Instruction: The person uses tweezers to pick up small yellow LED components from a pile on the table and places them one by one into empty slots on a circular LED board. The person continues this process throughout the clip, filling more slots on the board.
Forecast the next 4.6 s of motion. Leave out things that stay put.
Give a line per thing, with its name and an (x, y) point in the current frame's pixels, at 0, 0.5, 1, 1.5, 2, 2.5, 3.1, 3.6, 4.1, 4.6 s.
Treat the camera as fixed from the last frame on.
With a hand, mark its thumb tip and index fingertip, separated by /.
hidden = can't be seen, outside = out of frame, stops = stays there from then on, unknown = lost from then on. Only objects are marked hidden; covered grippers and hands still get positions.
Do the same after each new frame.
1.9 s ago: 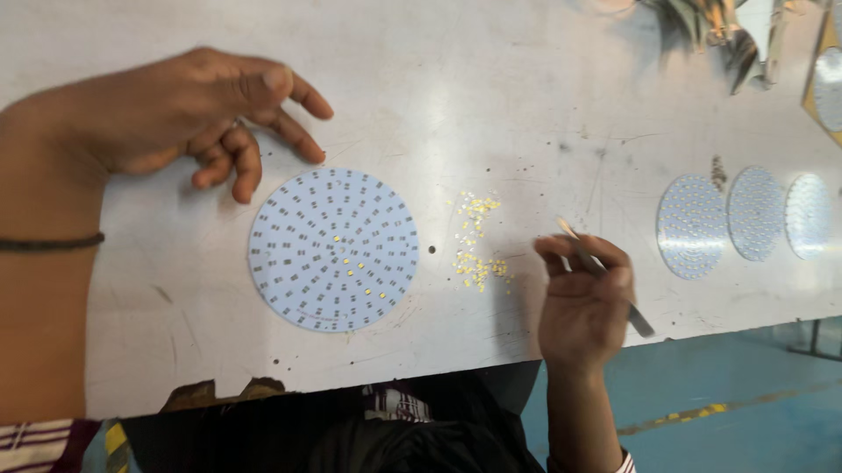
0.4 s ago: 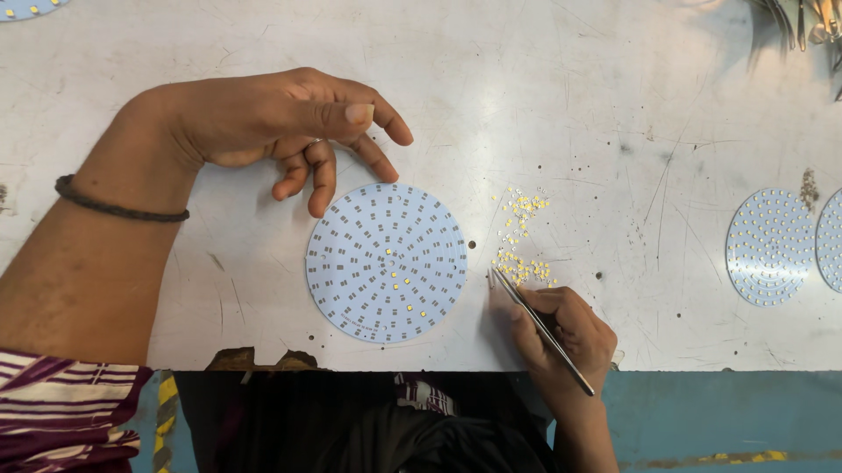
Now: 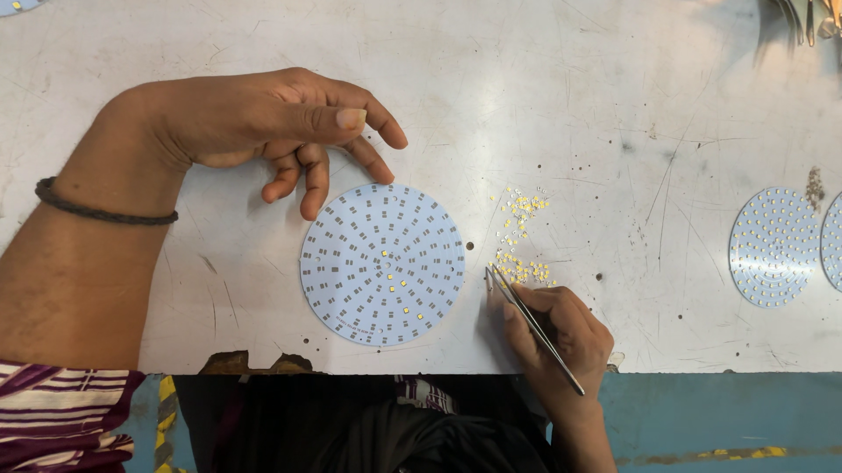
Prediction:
metal tweezers: (537, 330) (533, 329) (536, 332) (507, 367) (465, 369) (461, 367) (553, 348) (543, 349) (543, 351) (507, 359)
small yellow LED chip: hidden hidden (488, 271) (441, 306) (409, 301) (407, 300) (414, 301) stops
small yellow LED chip: hidden hidden hidden hidden hidden hidden hidden (496, 287) (498, 288) (441, 306)
left hand: (357, 121)/(392, 141) (355, 127)/(393, 144) (352, 130)/(387, 139) (359, 140)/(385, 140) (364, 141)/(378, 136) (365, 135)/(381, 135) (352, 132)/(378, 149) (345, 130)/(375, 152) (342, 131)/(368, 151) (350, 135)/(373, 149)
right hand: (509, 303)/(522, 295) (506, 304)/(520, 294) (508, 306)/(522, 296) (476, 336)/(484, 330) (437, 339)/(451, 336) (431, 339)/(446, 334) (532, 318)/(545, 318) (514, 320)/(533, 320) (517, 322)/(536, 326) (474, 339)/(487, 330)

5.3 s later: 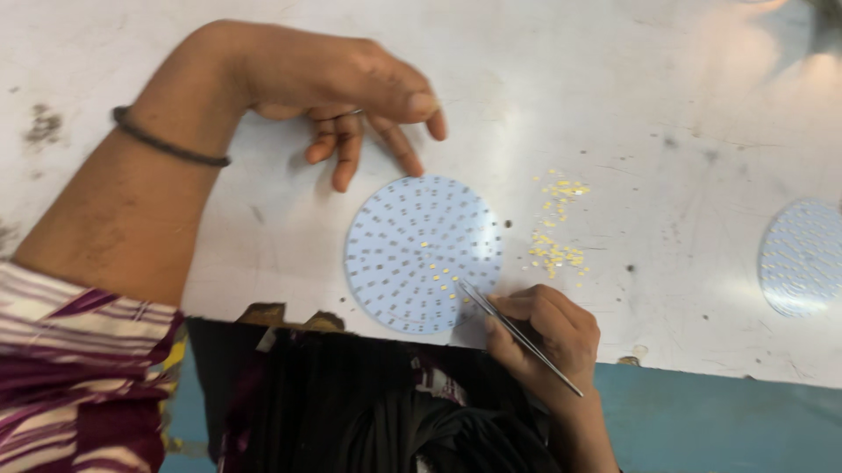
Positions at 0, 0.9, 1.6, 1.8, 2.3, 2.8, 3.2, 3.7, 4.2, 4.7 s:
metal tweezers: (522, 339) (590, 347) (589, 345) (577, 360) (478, 370) (480, 367) (481, 363) (637, 361) (620, 355) (490, 386)
small yellow LED chip: hidden hidden (544, 280) (533, 289) (443, 293) (448, 288) stops
small yellow LED chip: hidden hidden hidden hidden hidden hidden hidden hidden (585, 285) (452, 311)
right hand: (488, 321)/(505, 311) (563, 316)/(579, 319) (561, 314)/(577, 316) (554, 323)/(566, 326) (452, 332)/(471, 333) (457, 329)/(477, 333) (458, 327)/(476, 327) (619, 324)/(629, 327) (601, 320)/(613, 329) (468, 351)/(483, 349)

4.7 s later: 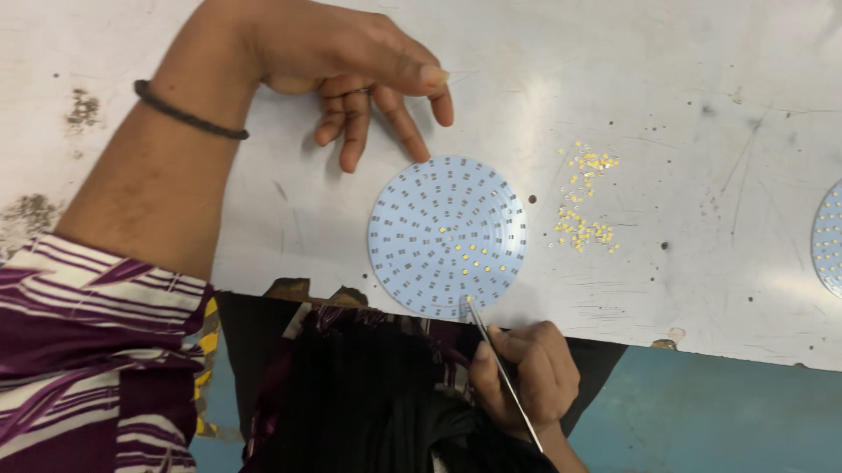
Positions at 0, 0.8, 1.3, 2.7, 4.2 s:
metal tweezers: (507, 376) (624, 347) (600, 346) (554, 358) (574, 345)
small yellow LED chip: (468, 298) (460, 282) stops
right hand: (484, 339)/(499, 338) (596, 283)/(608, 290) (573, 302)/(593, 306) (523, 319)/(540, 319) (556, 312)/(574, 317)

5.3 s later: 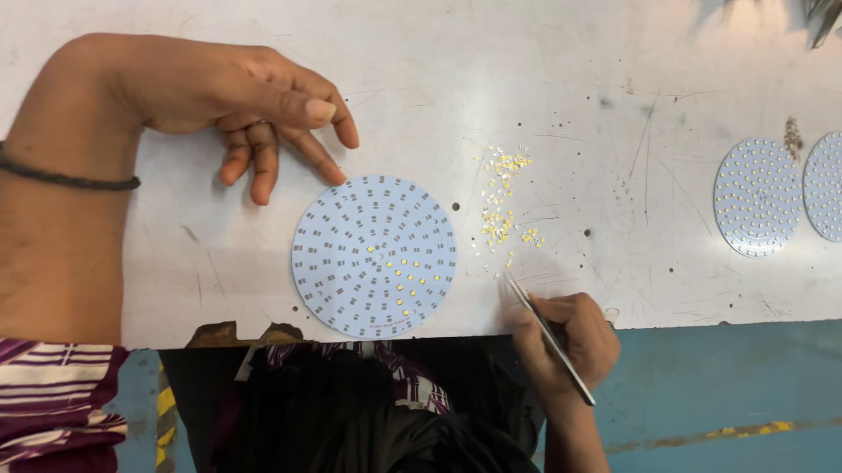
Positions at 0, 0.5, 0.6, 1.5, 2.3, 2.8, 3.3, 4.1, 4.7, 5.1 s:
metal tweezers: (550, 339) (547, 332) (547, 333) (546, 335) (492, 344) (573, 316) (561, 311) (525, 341) (565, 299) (567, 282)
small yellow LED chip: hidden hidden hidden (503, 272) (425, 294) stops
right hand: (521, 309)/(535, 308) (523, 303)/(542, 312) (522, 301)/(543, 312) (521, 303)/(540, 314) (454, 325)/(470, 315) (541, 288)/(554, 285) (534, 286)/(551, 283) (487, 323)/(501, 313) (527, 282)/(533, 275) (536, 253)/(549, 247)

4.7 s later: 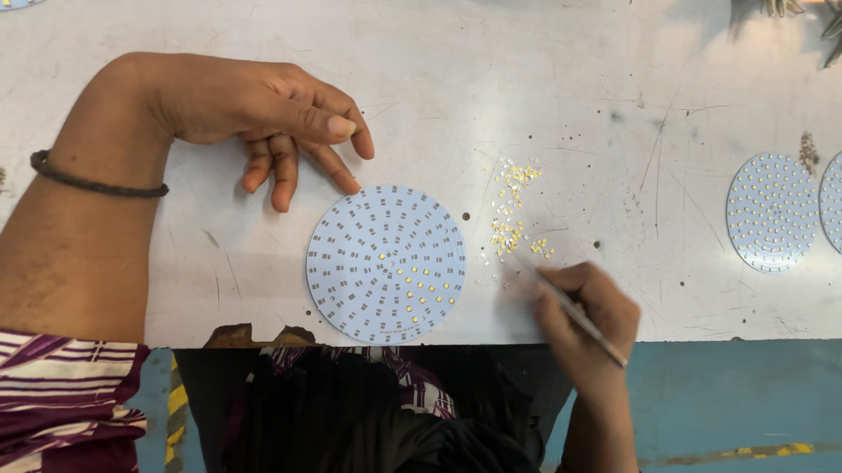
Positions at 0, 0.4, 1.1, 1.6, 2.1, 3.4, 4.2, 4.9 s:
metal tweezers: (572, 310) (575, 293) (550, 331) (544, 327) (549, 327) (519, 373) (531, 358) (480, 379)
small yellow LED chip: hidden hidden hidden hidden hidden hidden (480, 297) (432, 314)
right hand: (535, 293)/(541, 286) (544, 264)/(557, 259) (514, 309)/(530, 306) (513, 309)/(523, 300) (517, 309)/(526, 300) (487, 344)/(504, 335) (505, 329)/(524, 333) (450, 351)/(467, 345)

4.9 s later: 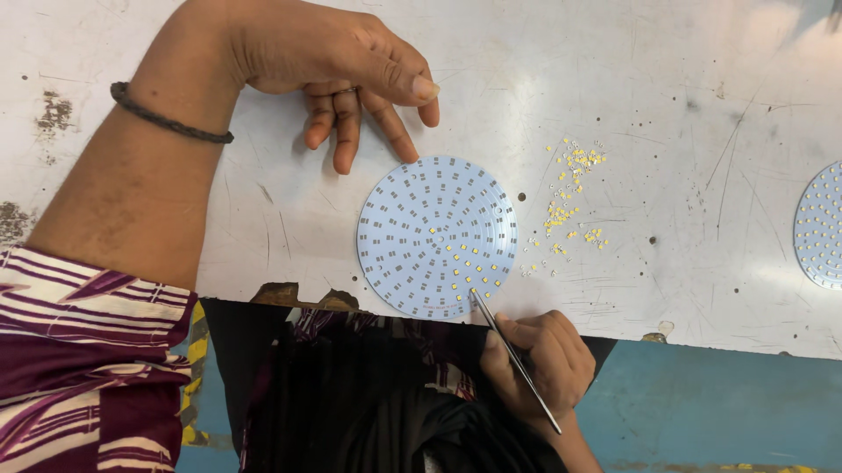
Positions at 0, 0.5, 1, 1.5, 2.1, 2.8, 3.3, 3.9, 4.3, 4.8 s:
metal tweezers: (517, 361) (583, 356) (577, 339) (506, 382) (511, 377) (595, 326) (544, 364) (538, 357) (598, 374) (572, 360)
small yellow LED chip: hidden hidden (534, 270) (468, 308) (470, 304) (472, 303) (472, 303) (472, 303) hidden hidden
small yellow LED chip: hidden hidden hidden hidden hidden (563, 250) (491, 300) (487, 292) (482, 297) hidden
left hand: (424, 98)/(414, 109) (422, 101)/(420, 115) (423, 105)/(420, 117) (412, 108)/(409, 109) (410, 105)/(407, 112) (400, 108)/(409, 118) (415, 96)/(414, 116) (420, 94)/(416, 109) (417, 97)/(417, 117) (430, 67)/(441, 72)
right hand: (489, 329)/(506, 325) (549, 313)/(567, 312) (553, 306)/(570, 310) (485, 344)/(500, 345) (481, 341)/(498, 338) (572, 292)/(587, 296) (515, 329)/(536, 333) (506, 326)/(524, 328) (576, 359)/(564, 348) (572, 358)/(555, 359)

